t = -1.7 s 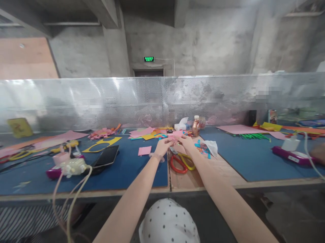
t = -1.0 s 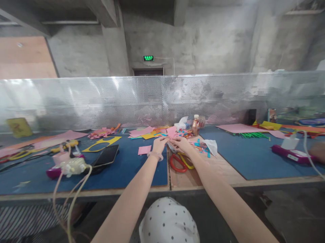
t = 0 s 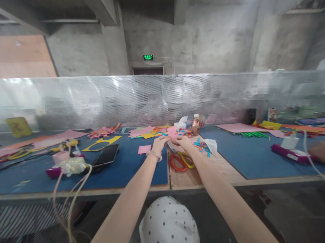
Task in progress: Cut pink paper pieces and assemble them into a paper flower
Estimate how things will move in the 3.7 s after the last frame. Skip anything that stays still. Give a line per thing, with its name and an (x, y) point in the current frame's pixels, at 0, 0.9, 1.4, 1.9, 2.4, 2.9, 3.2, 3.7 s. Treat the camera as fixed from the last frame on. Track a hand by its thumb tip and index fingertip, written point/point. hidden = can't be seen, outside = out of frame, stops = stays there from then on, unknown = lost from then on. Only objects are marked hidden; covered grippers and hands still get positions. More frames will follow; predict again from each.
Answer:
right hand: (171, 141)/(172, 142) (172, 140)/(172, 141) (172, 138)/(172, 139) (173, 138)/(172, 139) (175, 136)/(175, 138) (177, 134)/(177, 136) stops

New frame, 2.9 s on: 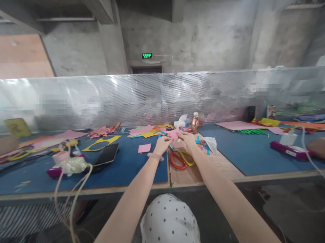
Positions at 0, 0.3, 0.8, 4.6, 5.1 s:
folded pink paper: (174, 134) (174, 134) (173, 133) (171, 126) (177, 114)
scissors with red and yellow handles: (179, 156) (179, 156) (179, 156) (212, 133) (205, 139)
left hand: (173, 139)/(173, 139) (173, 139)/(173, 139) (168, 136)/(169, 137) (173, 128)/(171, 130) (178, 116)/(168, 107)
right hand: (176, 133)/(176, 135) (176, 132)/(176, 134) (177, 132)/(177, 135) (200, 140)/(201, 130) unknown

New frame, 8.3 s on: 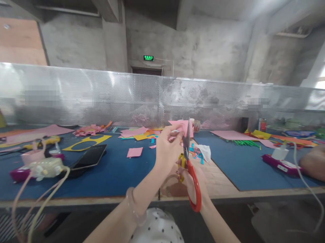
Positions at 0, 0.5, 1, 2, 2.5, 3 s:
folded pink paper: (181, 127) (181, 126) (181, 125) (177, 124) (168, 127) (171, 124)
scissors with red and yellow handles: hidden (187, 161) (188, 158) (189, 152) (187, 153) hidden
left hand: (182, 132)/(182, 126) (182, 133)/(182, 126) (183, 133)/(184, 126) (176, 127)/(179, 123) (167, 130)/(169, 124) (172, 128)/(172, 123)

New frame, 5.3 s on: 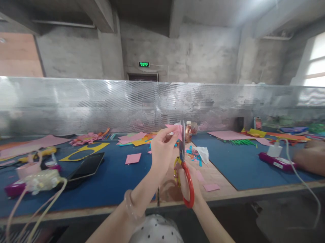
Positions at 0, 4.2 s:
left hand: (178, 132)/(177, 128) (168, 130)/(175, 121)

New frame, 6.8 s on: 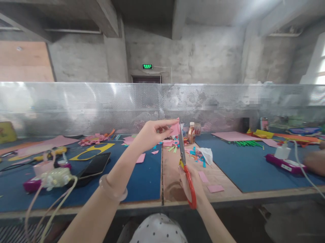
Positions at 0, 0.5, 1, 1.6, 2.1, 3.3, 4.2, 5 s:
folded pink paper: (175, 129) (175, 129) (161, 132) (156, 144) (156, 145) (163, 145) (167, 146) (167, 146)
scissors with red and yellow handles: hidden (186, 166) (182, 164) (166, 167) stops
left hand: (173, 130)/(179, 121) (173, 130)/(178, 121) (160, 133)/(163, 130) (155, 144)/(158, 142) (157, 146)/(159, 144) (163, 145)/(162, 136) (169, 148)/(170, 143) (169, 148)/(170, 150)

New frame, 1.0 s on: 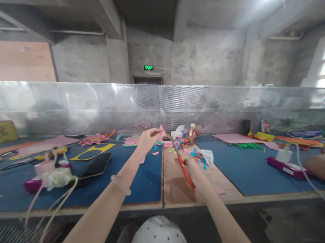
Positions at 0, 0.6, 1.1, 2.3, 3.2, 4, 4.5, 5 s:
folded pink paper: (161, 133) (156, 145) (157, 146) (164, 146) (168, 147) (167, 147) (143, 137) (164, 146)
scissors with red and yellow handles: (183, 166) (166, 169) stops
left hand: (160, 135)/(163, 131) (156, 145)/(158, 143) (157, 147)/(160, 146) (163, 147)/(162, 138) (170, 150)/(170, 144) (169, 150)/(170, 151) (145, 139)/(146, 137) (162, 149)/(162, 145)
right hand: (176, 161)/(180, 169) (169, 167)/(169, 166) (189, 178)/(189, 182) (170, 150)/(170, 153) (167, 146)/(168, 150) (168, 149)/(169, 151) (173, 140)/(172, 144) (164, 149)/(163, 149)

